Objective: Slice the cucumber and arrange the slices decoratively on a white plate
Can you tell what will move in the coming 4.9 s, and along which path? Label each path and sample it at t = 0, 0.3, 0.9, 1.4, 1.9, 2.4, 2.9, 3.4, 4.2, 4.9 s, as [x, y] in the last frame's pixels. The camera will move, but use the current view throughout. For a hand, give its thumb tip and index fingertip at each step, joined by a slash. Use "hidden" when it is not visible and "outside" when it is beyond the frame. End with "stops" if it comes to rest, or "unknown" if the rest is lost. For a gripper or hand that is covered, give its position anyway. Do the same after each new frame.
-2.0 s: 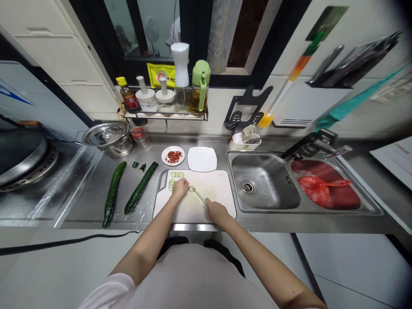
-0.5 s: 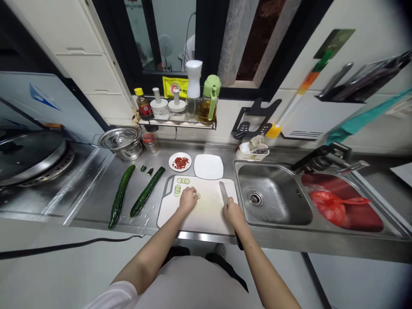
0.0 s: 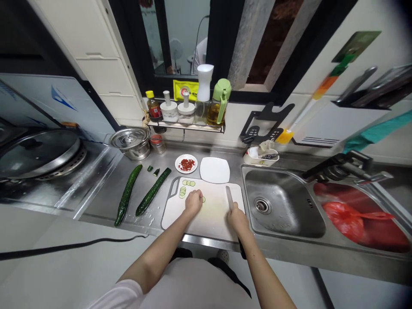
kitchen knife with black handle: [230, 202] [230, 201] [230, 201] [230, 201] [229, 201] [229, 201] [229, 201] [216, 208] [211, 210] [211, 209]
cucumber slice: [203, 199] [203, 199] [188, 200] [181, 198] stops
cucumber slice: [192, 184] [192, 184] [192, 184] [192, 184] [192, 184] [193, 183] [202, 198] stops
left hand: [199, 198]/[202, 198] [201, 199]/[202, 196] [188, 201]/[187, 200] [178, 198]/[179, 196] [182, 193]/[183, 191] [191, 183]/[193, 182] [200, 197]/[200, 196] stops
right hand: [233, 211]/[232, 208] [233, 211]/[232, 208] [233, 211]/[231, 207] [232, 212]/[231, 207] [232, 212]/[231, 207] [232, 212]/[231, 207] [232, 212]/[231, 208] [226, 220]/[222, 216] [221, 222]/[217, 218] [221, 221]/[216, 216]

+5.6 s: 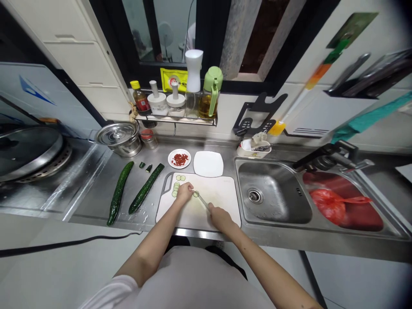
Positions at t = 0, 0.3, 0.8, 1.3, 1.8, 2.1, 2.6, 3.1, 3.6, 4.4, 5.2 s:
kitchen knife with black handle: [204, 203] [204, 204] [209, 210] [226, 195] [224, 192] [224, 192] [223, 192] [223, 191] [224, 191] [223, 192] [206, 204]
cucumber slice: [196, 194] [196, 194] [196, 194] [196, 193] [190, 196] [176, 197] [175, 196] hidden hidden [174, 197] [174, 197]
cucumber slice: [183, 178] [183, 178] [183, 178] [183, 178] [183, 178] [183, 178] [183, 178] [183, 178] [183, 178] [197, 194] [196, 193]
left hand: [192, 192]/[192, 189] [192, 191]/[192, 189] [192, 191]/[193, 190] [194, 195]/[195, 192] [187, 197]/[188, 196] [174, 198]/[175, 196] [170, 196]/[172, 195] [181, 182]/[180, 178] [182, 179]/[182, 176] [193, 192]/[195, 190] [191, 192]/[192, 188]
right hand: [215, 214]/[210, 209] [216, 215]/[210, 210] [221, 223]/[216, 218] [229, 205]/[229, 200] [227, 203]/[227, 199] [227, 203]/[226, 198] [226, 203]/[226, 198] [227, 203]/[226, 198] [227, 204]/[226, 198] [227, 204]/[225, 198] [217, 217]/[213, 211]

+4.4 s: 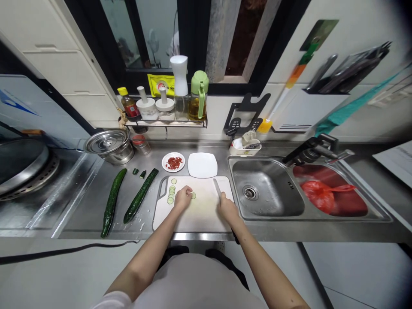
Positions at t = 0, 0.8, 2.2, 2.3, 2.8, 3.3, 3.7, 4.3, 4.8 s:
kitchen knife with black handle: [219, 191] [203, 205] [201, 203] [201, 203] [201, 203] [202, 206] [208, 210] [219, 192] [218, 191]
cucumber slice: [193, 196] [192, 195] [192, 196] [193, 196] [192, 196] [192, 195] [192, 195] [193, 196] [171, 202]
left hand: [189, 195]/[191, 192] [187, 194]/[188, 190] [188, 193]/[187, 190] [188, 193]/[188, 191] [188, 193]/[188, 190] [188, 193]/[188, 190] [187, 193]/[189, 190] [191, 195]/[192, 194] [170, 203]/[170, 201]
right hand: [223, 203]/[222, 197] [214, 217]/[210, 211] [212, 213]/[206, 208] [212, 213]/[206, 208] [212, 213]/[206, 207] [216, 217]/[209, 211] [220, 221]/[214, 215] [223, 201]/[222, 197] [221, 201]/[221, 197]

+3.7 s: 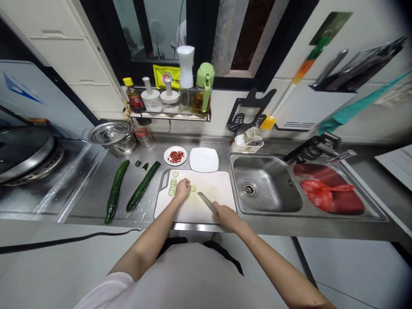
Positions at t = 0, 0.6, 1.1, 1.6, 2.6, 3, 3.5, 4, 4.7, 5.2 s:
kitchen knife with black handle: [208, 203] [219, 186] [219, 185] [218, 186] [218, 185] [218, 185] [218, 186] [205, 197] [202, 199] [201, 198]
cucumber slice: [193, 188] [194, 189] [172, 194] stops
cucumber slice: [175, 174] [175, 174] [175, 174] [175, 174] [176, 173] [175, 173] [195, 189] stops
left hand: [189, 186]/[190, 184] [192, 188]/[193, 188] [172, 195]/[171, 193] [168, 196]/[169, 193] [175, 175]/[174, 171] [174, 173]/[176, 172] [191, 188]/[193, 186] [189, 187]/[189, 184] stops
right hand: [219, 214]/[214, 208] [223, 195]/[222, 192] [222, 195]/[221, 191] [221, 195]/[221, 192] [221, 195]/[220, 191] [221, 196]/[220, 191] [221, 196]/[220, 191] [215, 207]/[211, 203] [212, 208]/[208, 204] [212, 208]/[208, 204]

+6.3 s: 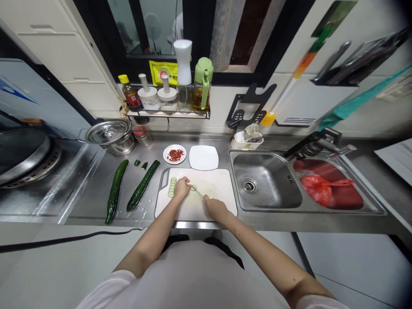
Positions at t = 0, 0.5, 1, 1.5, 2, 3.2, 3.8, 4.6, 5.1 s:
kitchen knife with black handle: [202, 196] [203, 197] [206, 200] [212, 200] [225, 191] [227, 188] stops
cucumber slice: [193, 188] [193, 187] [194, 187] [194, 188] [195, 188] [170, 194] hidden hidden hidden
left hand: [190, 185]/[189, 183] [189, 185]/[189, 182] [189, 185]/[189, 183] [193, 187]/[192, 185] [193, 188]/[194, 188] [170, 192]/[170, 189] [188, 173]/[187, 170] [191, 166]/[192, 164] [189, 168]/[190, 167]
right hand: [212, 205]/[206, 201] [215, 208]/[209, 203] [219, 214]/[213, 208] [219, 210]/[216, 206] [227, 197]/[226, 196] [230, 190]/[234, 191] [231, 188]/[235, 189] [219, 162]/[219, 162] [221, 166]/[220, 165]

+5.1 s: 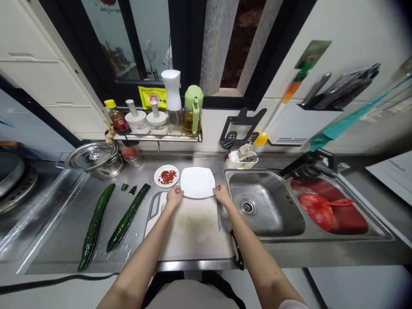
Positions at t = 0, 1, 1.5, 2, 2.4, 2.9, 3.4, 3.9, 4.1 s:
white square plate: [198, 183] [192, 218] [191, 218] [192, 218] [191, 219] [190, 223] stops
cucumber slice: hidden [159, 228] [159, 228] [159, 228] [160, 228] [174, 225] [183, 220] stops
left hand: [181, 192]/[182, 191] [172, 230]/[173, 229] [172, 230]/[173, 227] [159, 231]/[156, 228] [158, 230]/[157, 229] [173, 225]/[170, 223] [179, 218]/[179, 228] [185, 221]/[182, 226] [186, 221]/[182, 225]
right hand: [215, 189]/[214, 187] [212, 227]/[212, 224] [212, 227]/[211, 223] [212, 222]/[214, 216] [211, 222]/[211, 216] [183, 223]/[181, 220] [187, 219]/[186, 222] [189, 223]/[185, 225] [188, 224]/[187, 226]

